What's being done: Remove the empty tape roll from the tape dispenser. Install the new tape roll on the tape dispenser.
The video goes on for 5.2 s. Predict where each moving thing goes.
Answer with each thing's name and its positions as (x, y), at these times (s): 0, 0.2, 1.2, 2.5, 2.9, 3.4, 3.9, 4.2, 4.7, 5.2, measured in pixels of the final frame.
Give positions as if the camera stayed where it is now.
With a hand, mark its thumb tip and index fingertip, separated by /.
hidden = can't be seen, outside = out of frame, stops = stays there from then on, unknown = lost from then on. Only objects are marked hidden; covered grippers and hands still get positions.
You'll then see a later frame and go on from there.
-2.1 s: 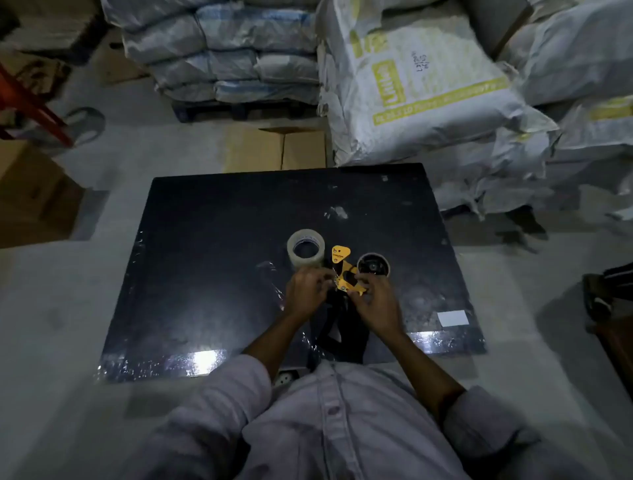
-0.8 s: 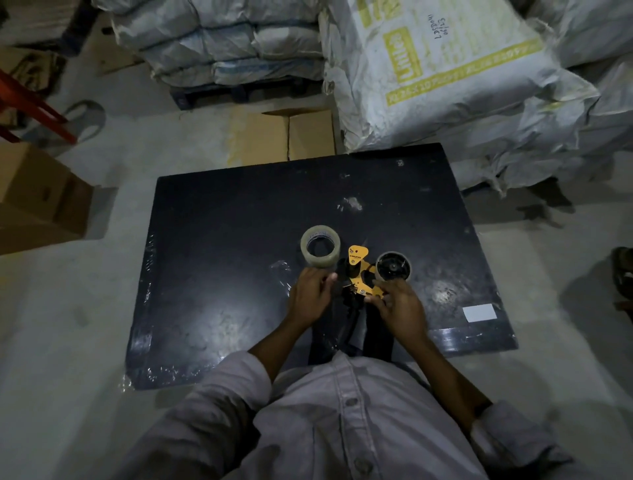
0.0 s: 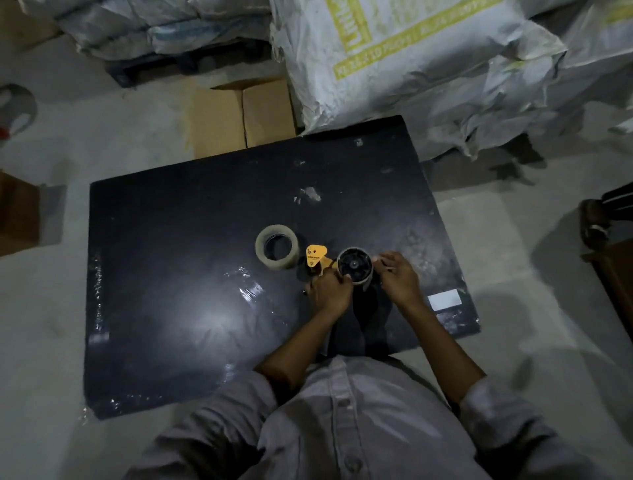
yellow and black tape dispenser: (328, 269) (330, 266) (338, 268) (330, 265) (328, 266) (327, 269) (326, 268) (328, 280) (321, 286) (321, 286)
empty tape roll core: (354, 265) (354, 266) (360, 278) (356, 270) (355, 268) (355, 271) (355, 265) (353, 263) (377, 230) (372, 232)
left hand: (348, 272)/(345, 279) (342, 262)/(341, 262) (348, 269)/(342, 282) (350, 264)/(343, 282) (346, 262)/(340, 282) (346, 263)/(340, 283) (351, 257)/(339, 274) (343, 261)/(336, 266) (274, 269)/(276, 269) (269, 246)/(268, 262)
right hand: (371, 254)/(379, 254) (365, 254)/(370, 250) (360, 267)/(371, 276) (359, 269)/(366, 267) (355, 267)/(365, 263) (355, 268)/(368, 261) (349, 256)/(363, 252) (361, 247)/(367, 246) (388, 237)/(389, 239) (359, 245)/(361, 243)

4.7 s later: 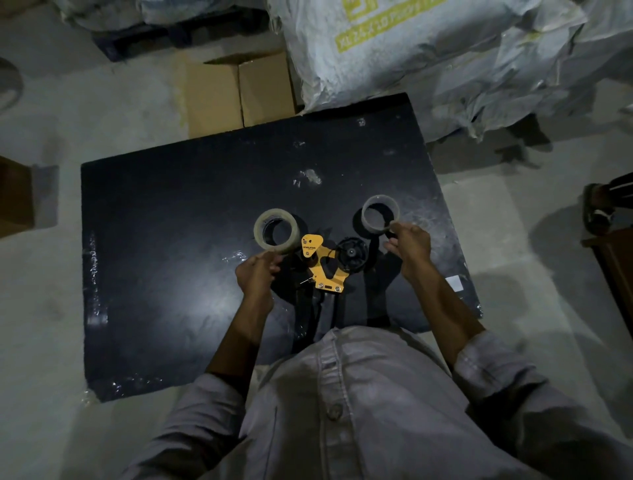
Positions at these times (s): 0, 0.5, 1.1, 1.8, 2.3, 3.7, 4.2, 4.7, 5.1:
full roll of clear packing tape: (276, 232) (277, 230) (312, 214) (355, 233) (331, 238) (375, 249) (356, 254) (358, 252) (363, 247)
left hand: (274, 254)/(275, 254) (268, 231)/(268, 247) (294, 223)/(291, 230) (347, 255)/(338, 249) (317, 212)/(323, 219) (319, 247)/(320, 239) (341, 272)/(342, 266) (346, 281)/(339, 264) (339, 273)/(334, 215)
right hand: (391, 222)/(391, 224) (360, 230)/(363, 228) (334, 199)/(320, 211) (372, 199)/(357, 207) (345, 225)/(333, 220) (369, 251)/(384, 231) (350, 260)/(358, 248) (348, 262)/(356, 252) (366, 243)/(362, 229)

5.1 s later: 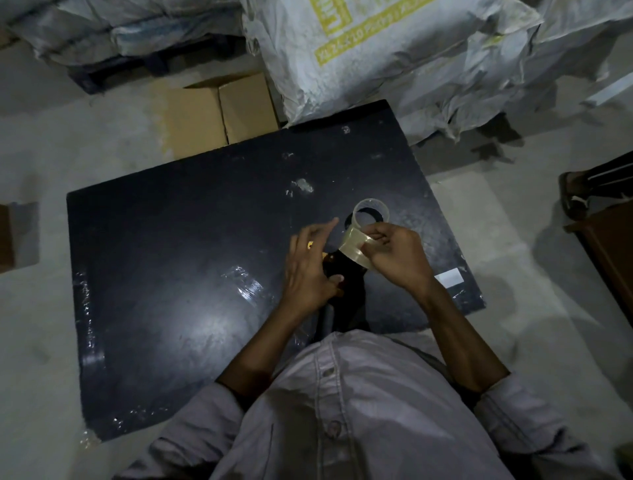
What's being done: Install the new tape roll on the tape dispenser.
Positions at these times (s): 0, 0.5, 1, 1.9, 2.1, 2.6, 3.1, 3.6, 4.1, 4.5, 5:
full roll of clear packing tape: (363, 247) (359, 265) (357, 269) (353, 255) (353, 256) (352, 256) (353, 253) (347, 257) stops
left hand: (341, 275)/(331, 218) (349, 272)/(340, 245) (344, 261)/(334, 246) (341, 252)/(332, 251) (326, 242)/(317, 242) (336, 244)/(333, 238) (342, 240)/(343, 223) (336, 249)/(338, 231) (338, 254)/(341, 234) (336, 255)/(344, 232) (321, 270)/(309, 268)
right hand: (365, 243)/(360, 229) (355, 249)/(352, 229) (357, 244)/(356, 230) (368, 239)/(368, 229) (368, 237)/(366, 229) (363, 235)/(364, 223) (367, 239)/(363, 225) (360, 251)/(358, 223) (364, 256)/(356, 227) (361, 245)/(355, 227) (368, 238)/(365, 230)

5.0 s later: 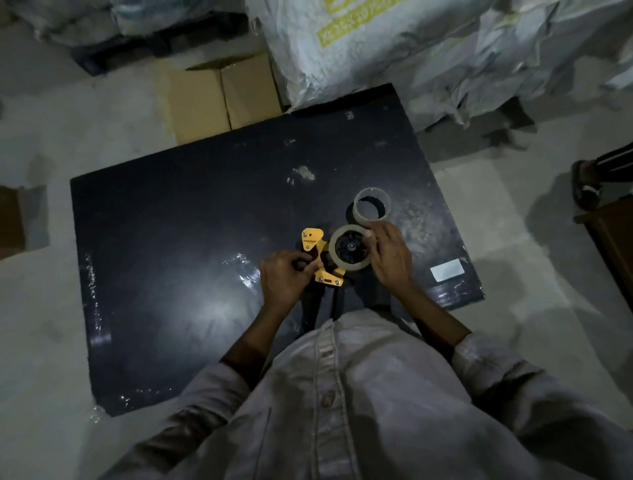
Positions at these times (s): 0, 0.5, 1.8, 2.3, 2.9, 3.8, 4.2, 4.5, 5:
yellow and black tape dispenser: (325, 263) (328, 262) (329, 270) (324, 272) (324, 272) (316, 277) (315, 282) (319, 290) (320, 289)
full roll of clear packing tape: (351, 247) (353, 247) (351, 247) (344, 244) (344, 243) (321, 242) (318, 248) (321, 255) (322, 254)
left hand: (321, 259)/(309, 256) (331, 256)/(322, 251) (332, 262)/(333, 262) (322, 262)/(321, 261) (311, 271)/(308, 282) (286, 300)/(288, 294) (284, 302)/(288, 296) (289, 312)/(293, 307) (281, 314)/(286, 300)
right hand: (369, 228)/(367, 220) (381, 248)/(377, 244) (328, 299)/(348, 257) (332, 299)/(342, 260) (333, 298)/(341, 259) (340, 297)/(348, 256) (317, 295)/(341, 262) (320, 298)/(354, 266) (320, 300)/(355, 277)

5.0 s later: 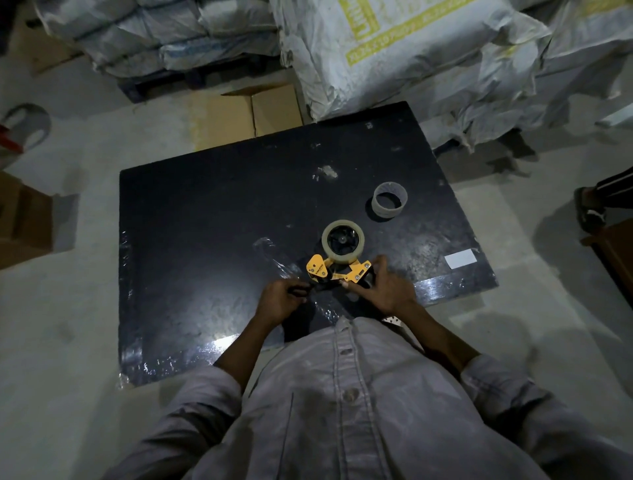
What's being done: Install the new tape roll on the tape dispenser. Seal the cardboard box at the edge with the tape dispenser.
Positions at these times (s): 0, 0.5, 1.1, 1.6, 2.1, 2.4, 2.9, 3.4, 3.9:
yellow and black tape dispenser: (341, 270) (341, 271) (342, 270) (341, 270) (341, 269) (341, 271) (368, 267) (362, 274) (360, 280)
full roll of clear packing tape: (343, 240) (342, 241) (342, 240) (343, 240) (343, 240) (342, 241) (371, 235) (366, 244) (357, 253)
left hand: (302, 298)/(307, 286) (306, 268)/(323, 290) (321, 282)/(322, 281) (311, 271)/(321, 282) (312, 289)/(320, 291) (313, 293)/(318, 295) (298, 283)/(299, 287) (310, 235)/(299, 242) (309, 246)/(299, 233)
right hand: (342, 277)/(374, 262) (359, 263)/(381, 254) (374, 266)/(384, 266) (377, 261)/(383, 265) (362, 250)/(366, 287) (361, 249)/(357, 282) (385, 250)/(391, 287) (375, 267)/(383, 299) (369, 278)/(375, 295)

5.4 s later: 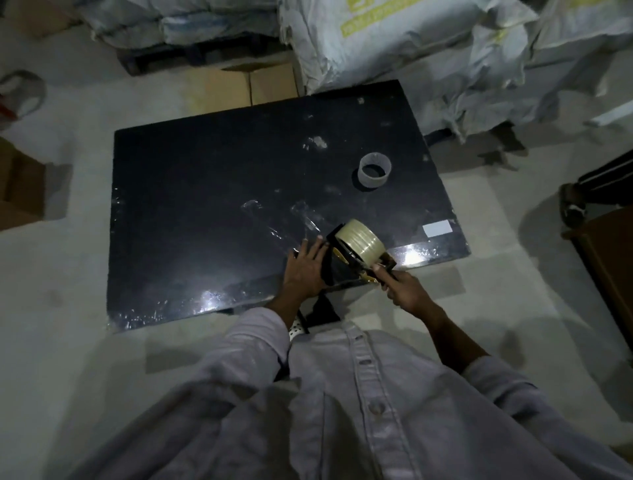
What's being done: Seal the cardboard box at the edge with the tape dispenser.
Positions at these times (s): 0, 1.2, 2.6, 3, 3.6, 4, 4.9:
yellow and black tape dispenser: (360, 265) (408, 301) (417, 309) (413, 305) (441, 340) (428, 337) (385, 248)
full roll of clear packing tape: (359, 244) (395, 279) (408, 288) (408, 281) (438, 316) (419, 312) (356, 258)
left hand: (327, 278)/(323, 238) (363, 334)/(345, 300) (357, 304)/(351, 265) (361, 309)/(350, 267) (361, 310)/(348, 288) (354, 327)/(340, 298) (321, 302)/(307, 272)
right hand: (376, 262)/(384, 287) (417, 301)/(417, 322) (424, 311)/(432, 332) (418, 304)/(428, 329) (448, 332)/(449, 361) (437, 330)/(447, 362) (396, 271)/(404, 270)

